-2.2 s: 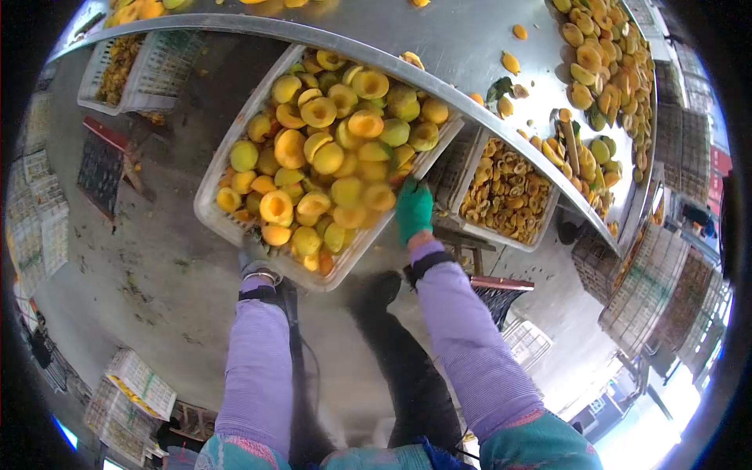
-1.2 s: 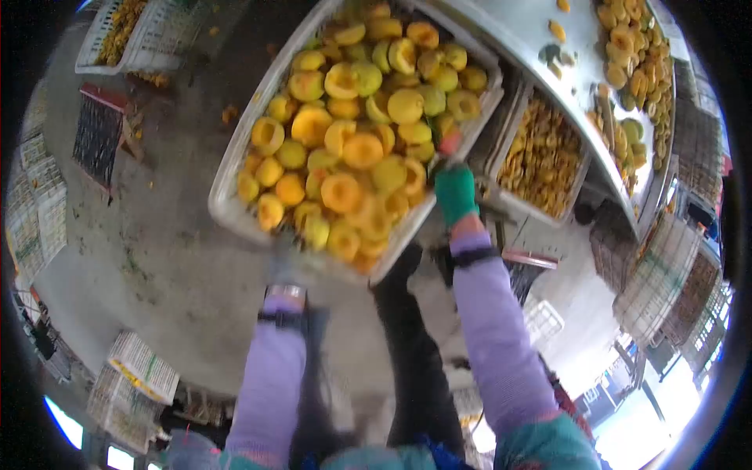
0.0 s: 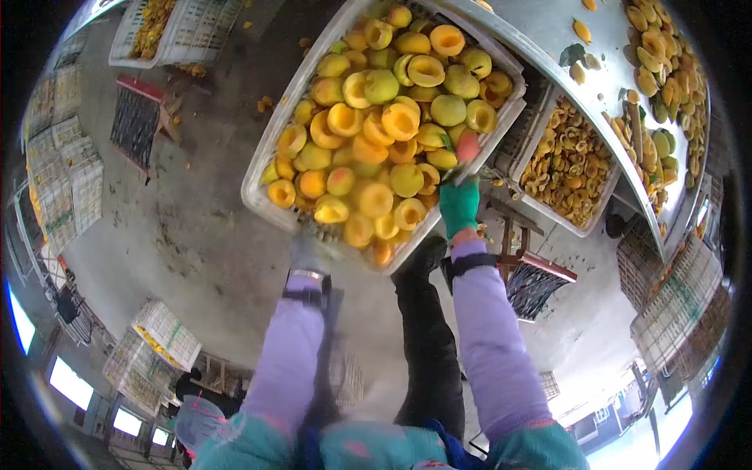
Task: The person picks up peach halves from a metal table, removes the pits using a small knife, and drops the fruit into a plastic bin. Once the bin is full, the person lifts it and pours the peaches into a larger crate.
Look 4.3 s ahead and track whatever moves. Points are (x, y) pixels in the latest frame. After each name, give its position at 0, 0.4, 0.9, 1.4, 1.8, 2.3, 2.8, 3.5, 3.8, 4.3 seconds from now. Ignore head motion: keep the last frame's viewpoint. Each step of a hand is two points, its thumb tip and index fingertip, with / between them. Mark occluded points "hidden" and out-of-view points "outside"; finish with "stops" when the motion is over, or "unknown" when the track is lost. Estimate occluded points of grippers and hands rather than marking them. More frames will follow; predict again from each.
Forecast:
white plastic crate of peach halves: (383, 132) (396, 137) (392, 139) (407, 147) stops
small wooden-handled pitting knife: (636, 132) (636, 132) (636, 132) (634, 118) (639, 113) (673, 147) (682, 191) (667, 239) (659, 227) hidden
yellow peach half: hidden hidden (648, 60) (648, 60) (648, 60) (662, 62) (690, 174) (669, 233) (666, 221) hidden
left hand: (311, 217)/(314, 213) (316, 225)/(326, 222) (313, 217)/(321, 223) (332, 214)/(330, 221) (654, 47)/(642, 32) (675, 85)/(665, 66) (706, 175)/(700, 157) (686, 236)/(678, 222) (680, 224)/(674, 208) (670, 217)/(668, 206)
right hand: (449, 179)/(461, 172) (448, 199)/(470, 188) (448, 208)/(447, 206) (635, 126)/(645, 123) (641, 120)/(650, 116) (679, 157)/(678, 145) (684, 203)/(682, 194) (668, 257)/(659, 246) (662, 243)/(652, 233) (663, 249)/(645, 257)

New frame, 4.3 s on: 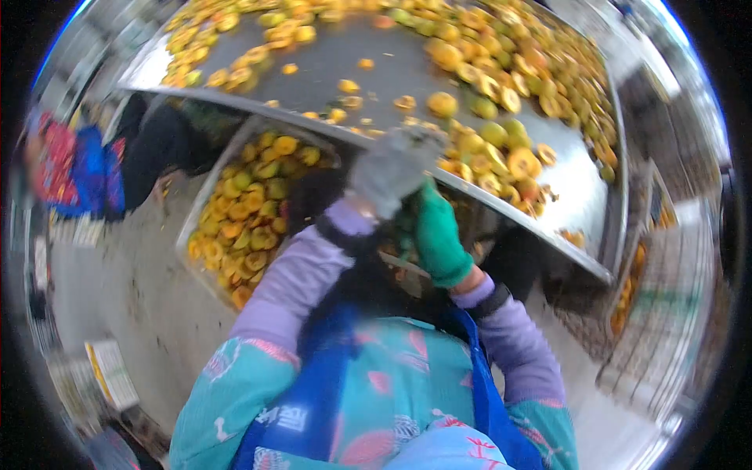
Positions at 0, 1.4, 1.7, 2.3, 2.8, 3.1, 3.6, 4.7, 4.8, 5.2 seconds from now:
small wooden-handled pitting knife: hidden (407, 233) (426, 205) (441, 197) (453, 174) (449, 172) (440, 168) (439, 197) (457, 195) (514, 210)
yellow peach half: (442, 105) (442, 105) (442, 105) (434, 125) (425, 147) (439, 154) (439, 166) hidden hidden hidden
yellow peach half: (470, 145) (470, 145) (470, 145) (470, 145) (470, 145) (470, 145) (470, 145) (470, 145) (470, 145) (444, 136)
left hand: (434, 150)/(432, 146) (267, 133)/(269, 137) (277, 132)/(272, 124) (449, 107)/(465, 99) (447, 143)/(456, 128) (463, 133)/(465, 139) (447, 148)/(445, 150) (288, 99)/(283, 108) (394, 91)/(393, 91) (443, 146)/(461, 135)
right hand: (427, 180)/(405, 203) (411, 217)/(401, 230) (410, 219)/(412, 213) (445, 201)/(440, 211) (460, 180)/(454, 186) (443, 182)/(446, 179) (437, 172)/(410, 196) (445, 187)/(431, 212) (464, 189)/(447, 213) (524, 209)/(499, 224)

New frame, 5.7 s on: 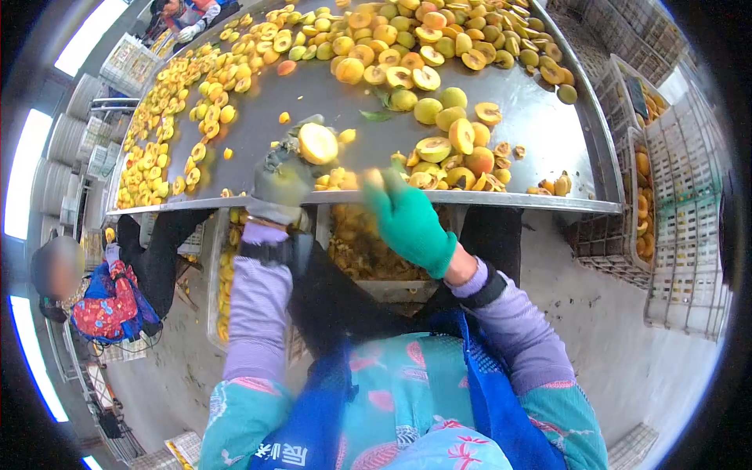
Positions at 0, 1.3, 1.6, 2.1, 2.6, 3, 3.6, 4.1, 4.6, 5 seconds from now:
small wooden-handled pitting knife: (375, 181) (330, 224) (344, 233) (396, 184) (483, 159) (391, 181) (372, 196) (352, 213) (329, 232) (351, 234)
yellow peach half: (317, 142) (285, 216) hidden hidden hidden hidden hidden hidden hidden hidden
yellow-green peach half: (432, 148) (432, 148) (432, 148) (432, 148) (404, 152) (375, 158) (369, 179) (388, 186) (352, 192) hidden
left hand: (292, 134)/(321, 125) (262, 209)/(275, 203) (236, 210)/(223, 209) (207, 214)/(201, 212) (445, 143)/(439, 128) (363, 156)/(364, 136) (348, 158)/(361, 159) (382, 180)/(392, 169) (328, 176)/(341, 175) (236, 221)/(233, 218)
right hand: (372, 186)/(381, 187) (347, 214)/(327, 240) (353, 220)/(341, 244) (396, 181)/(389, 204) (478, 162)/(466, 175) (387, 192)/(399, 191) (368, 210)/(375, 202) (380, 204)/(364, 231) (340, 213)/(318, 241) (362, 219)/(346, 241)

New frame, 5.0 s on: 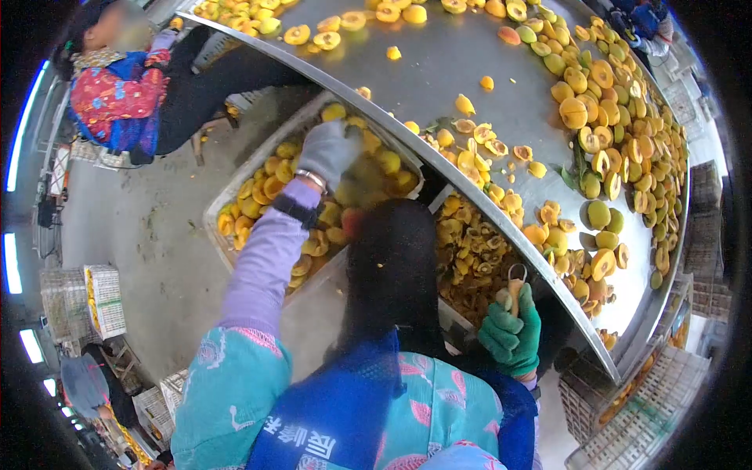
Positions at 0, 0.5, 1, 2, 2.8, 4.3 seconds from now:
small wooden-handled pitting knife: (515, 293) (502, 275) (594, 319) (563, 294) (538, 327) (559, 335)
green peach half: (598, 214) (598, 214) (598, 214) (565, 264) (556, 278) hidden
left hand: (364, 141)/(359, 132) (395, 180)/(404, 166) (607, 222)/(613, 214) (599, 279)/(597, 285) (575, 288)/(572, 280) (522, 194)/(514, 178)
right hand: (530, 285)/(513, 301) (518, 269)/(494, 287) (601, 318)/(574, 328) (565, 305)/(548, 290) (559, 317)/(539, 336) (572, 330)/(543, 338)

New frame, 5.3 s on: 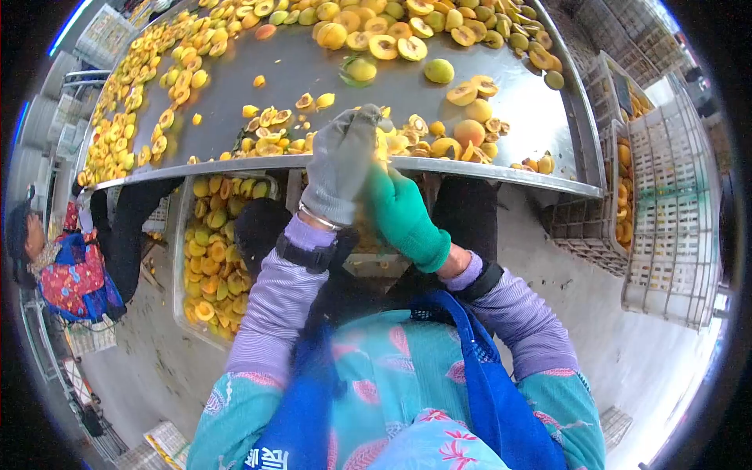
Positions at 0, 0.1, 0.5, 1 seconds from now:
small wooden-handled pitting knife: (381, 162) (379, 162) (369, 162) (358, 162)
left hand: (371, 110)/(382, 117) (366, 117)/(375, 118) (366, 134)/(372, 134) (353, 144)/(360, 125)
right hand: (375, 164)/(362, 181) (371, 164)/(354, 190) (359, 174)/(348, 203) (344, 179)/(349, 194)

